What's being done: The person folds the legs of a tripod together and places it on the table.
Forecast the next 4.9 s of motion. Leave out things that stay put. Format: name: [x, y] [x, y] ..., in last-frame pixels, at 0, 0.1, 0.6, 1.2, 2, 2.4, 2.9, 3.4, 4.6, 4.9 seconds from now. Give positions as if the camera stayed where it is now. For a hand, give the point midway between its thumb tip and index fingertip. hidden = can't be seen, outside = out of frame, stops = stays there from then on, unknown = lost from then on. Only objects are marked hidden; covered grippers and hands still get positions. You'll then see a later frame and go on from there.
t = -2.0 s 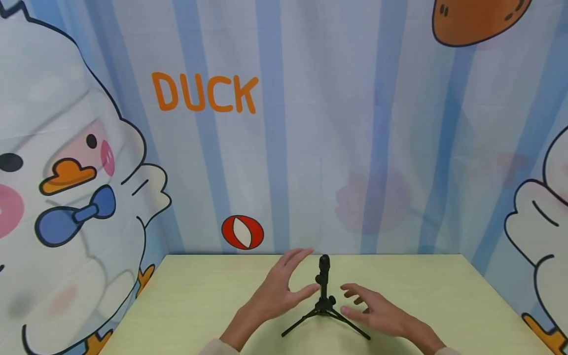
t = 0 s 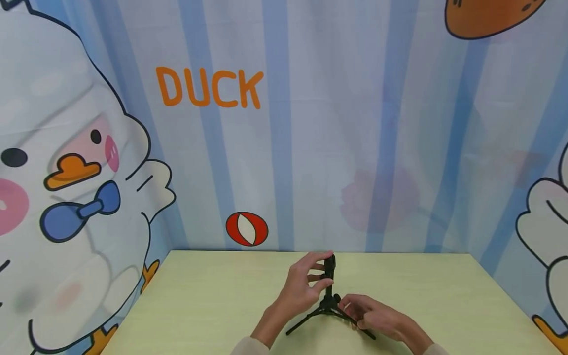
right hand: [343, 306] [343, 306] [345, 307] [343, 306] [338, 297] [338, 296] [338, 296] [335, 295] [329, 299] [328, 299]

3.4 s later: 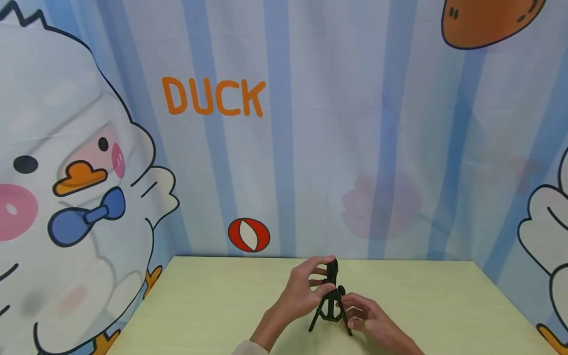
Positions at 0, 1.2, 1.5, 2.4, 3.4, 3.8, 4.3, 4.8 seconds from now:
small black tripod: [332, 296] [330, 294] [331, 294] [327, 294] [322, 293] stops
left hand: [332, 264] [328, 263] [329, 264] [330, 258] [325, 259] [322, 259] stops
right hand: [337, 301] [331, 305] [330, 305] [325, 306] [327, 292] [325, 298] [322, 303] [321, 304]

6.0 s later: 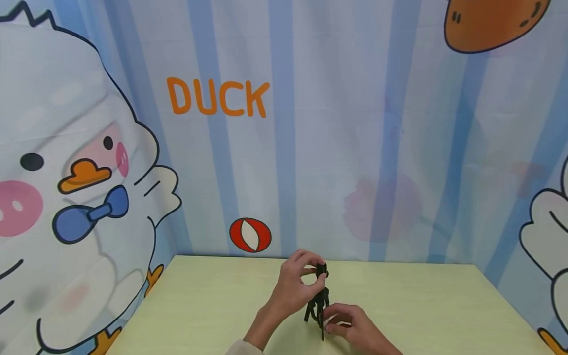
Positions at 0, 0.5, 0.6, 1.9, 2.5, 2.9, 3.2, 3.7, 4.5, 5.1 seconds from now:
right hand: [320, 308] [326, 296] [325, 298] [323, 309] [327, 299] [324, 304] [324, 307] [324, 309] [326, 297] [324, 304]

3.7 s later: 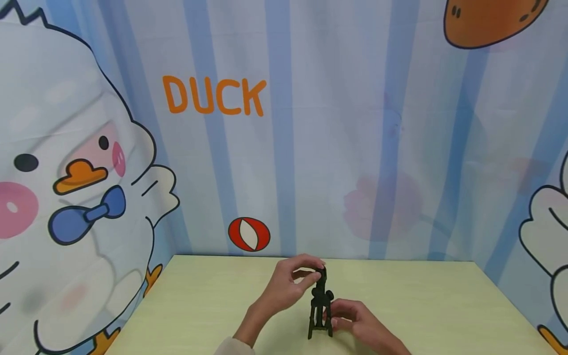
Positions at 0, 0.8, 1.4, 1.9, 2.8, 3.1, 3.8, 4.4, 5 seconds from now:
right hand: [322, 307] [325, 296] [323, 302] [322, 307] [323, 311] [321, 312] [320, 314] [323, 300] [322, 307]

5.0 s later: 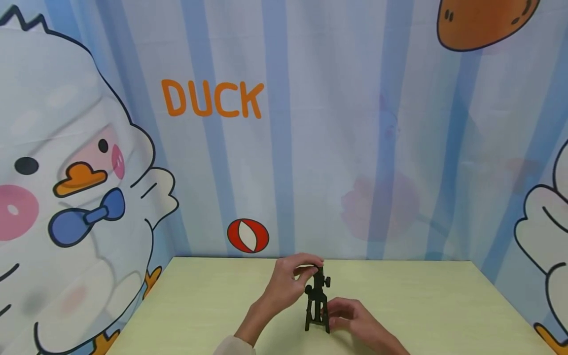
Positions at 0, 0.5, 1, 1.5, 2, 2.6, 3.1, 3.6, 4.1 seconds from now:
left hand: [318, 261] [317, 260] [321, 262] [320, 263] [321, 265] [316, 267] [303, 269] [288, 279] [286, 294]
right hand: [321, 307] [317, 309] [315, 309] [319, 301] [315, 302] [309, 307] [321, 300] [336, 291] [340, 291]

